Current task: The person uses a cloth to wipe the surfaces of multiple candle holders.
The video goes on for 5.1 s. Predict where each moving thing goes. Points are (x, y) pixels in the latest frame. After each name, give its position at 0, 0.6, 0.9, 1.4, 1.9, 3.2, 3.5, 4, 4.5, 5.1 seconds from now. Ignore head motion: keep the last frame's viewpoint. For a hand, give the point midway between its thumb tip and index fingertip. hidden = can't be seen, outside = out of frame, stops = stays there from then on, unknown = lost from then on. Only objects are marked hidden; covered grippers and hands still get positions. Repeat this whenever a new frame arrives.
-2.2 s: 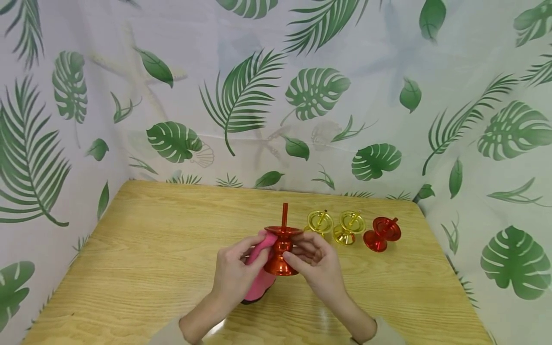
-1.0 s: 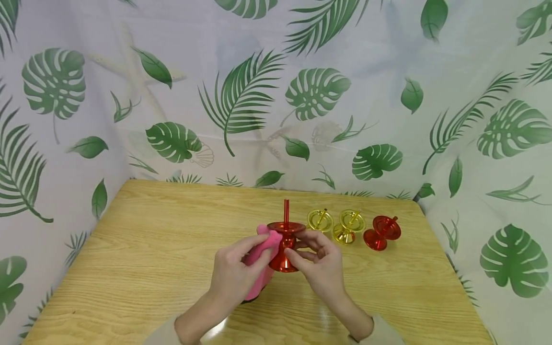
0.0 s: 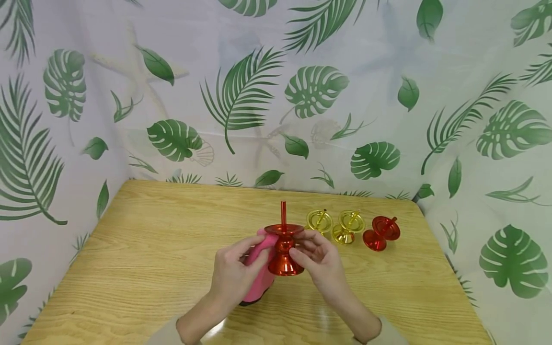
pink cloth with black edging: (259, 271) (259, 260) (261, 255) (259, 261) (256, 257) (225, 244) (219, 244) stops
red candle holder: (285, 246) (286, 233) (285, 231) (285, 236) (282, 234) (282, 222) (281, 220) stops
left hand: (278, 239) (279, 235) (280, 238) (278, 235) (277, 235) (234, 219) (229, 218) stops
right hand: (298, 237) (297, 231) (296, 230) (296, 232) (296, 228) (293, 215) (292, 212) (288, 213) (293, 217) (326, 228)

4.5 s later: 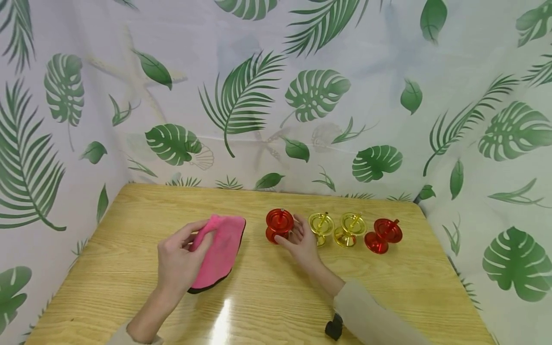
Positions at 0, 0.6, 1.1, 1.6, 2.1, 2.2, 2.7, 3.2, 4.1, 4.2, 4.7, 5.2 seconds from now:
pink cloth with black edging: (217, 251) (218, 254) (223, 253) (226, 253) (223, 253) (225, 253) (235, 255) (256, 265) (271, 253) (272, 254) (263, 286) (274, 254)
gold candle holder: (319, 228) (319, 228) (319, 228) (320, 230) (315, 233) (315, 235) (320, 239) (306, 249) (297, 261) stops
left hand: (226, 225) (228, 227) (232, 227) (235, 225) (233, 226) (234, 226) (246, 228) (267, 236) (291, 253) (293, 254) (298, 254) (289, 262)
right hand: (294, 221) (327, 232) (332, 227) (325, 220) (320, 223) (320, 224) (318, 230) (305, 241) (294, 251) stops

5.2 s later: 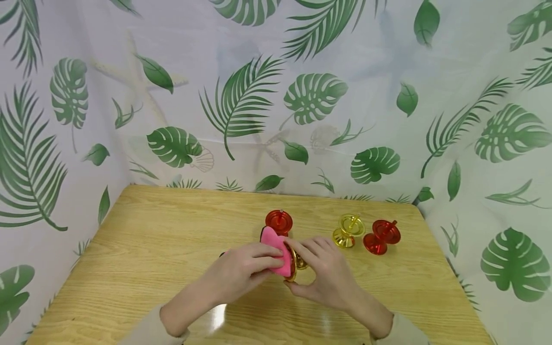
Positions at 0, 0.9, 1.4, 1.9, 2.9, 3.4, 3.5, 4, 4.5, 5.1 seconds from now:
pink cloth with black edging: (273, 254) (269, 258) (254, 284) (267, 262) (257, 271) (264, 256) (262, 260) (262, 287) (260, 276) (254, 271)
gold candle holder: (297, 260) (293, 260) (291, 263) (295, 261) (296, 253) (290, 248) (290, 249) (291, 251) (296, 255) (298, 255)
left hand: (287, 262) (286, 259) (287, 252) (283, 260) (276, 250) (288, 251) (288, 251) (290, 254) (281, 251) (274, 247)
right hand: (293, 254) (289, 253) (288, 251) (290, 254) (292, 243) (288, 242) (288, 243) (288, 245) (292, 245) (294, 243)

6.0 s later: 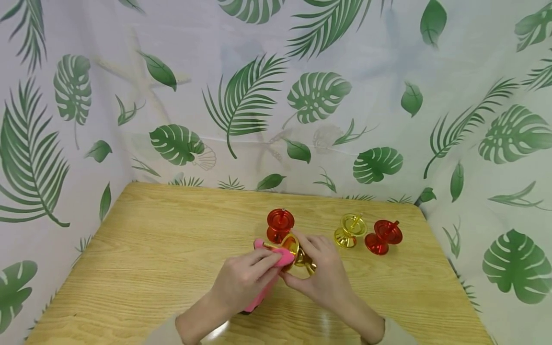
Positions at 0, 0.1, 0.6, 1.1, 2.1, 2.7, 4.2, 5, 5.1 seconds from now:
pink cloth with black edging: (267, 268) (264, 272) (260, 266) (273, 255) (270, 260) (264, 281) (265, 284) (261, 278) (261, 279)
left hand: (290, 255) (289, 251) (275, 246) (291, 260) (289, 256) (281, 251) (291, 250) (279, 247) (280, 247)
right hand: (292, 245) (294, 245) (299, 244) (296, 247) (294, 245) (300, 233) stops

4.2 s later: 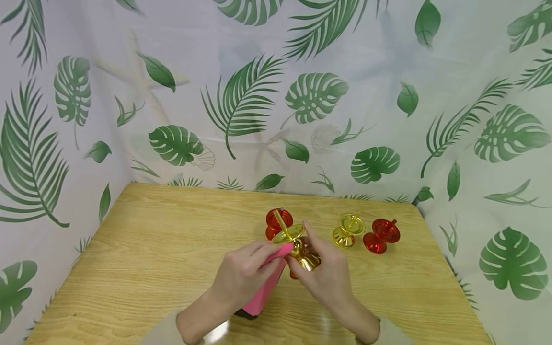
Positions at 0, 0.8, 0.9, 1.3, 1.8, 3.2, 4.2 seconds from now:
pink cloth with black edging: (264, 283) (260, 277) (260, 278) (262, 280) (263, 281) (230, 258) (265, 251)
gold candle holder: (297, 248) (293, 252) (294, 251) (296, 248) (296, 247) (298, 255) (289, 269)
left hand: (290, 248) (277, 246) (278, 246) (284, 249) (282, 250) (247, 229) (282, 249)
right hand: (302, 233) (300, 236) (300, 235) (302, 233) (301, 236) (304, 250) (296, 261)

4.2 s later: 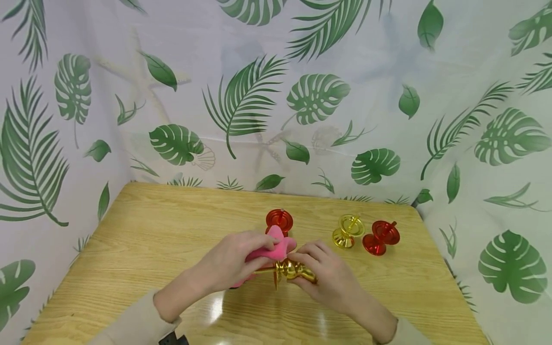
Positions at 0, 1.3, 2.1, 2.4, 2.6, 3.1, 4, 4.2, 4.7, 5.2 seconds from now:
pink cloth with black edging: (266, 252) (272, 255) (264, 262) (271, 256) (272, 256) (264, 253) (271, 260) (273, 255) (266, 252) (254, 269)
left hand: (282, 250) (284, 265) (283, 261) (283, 265) (283, 268) (281, 274) (283, 264) (284, 270) (283, 277) (274, 251)

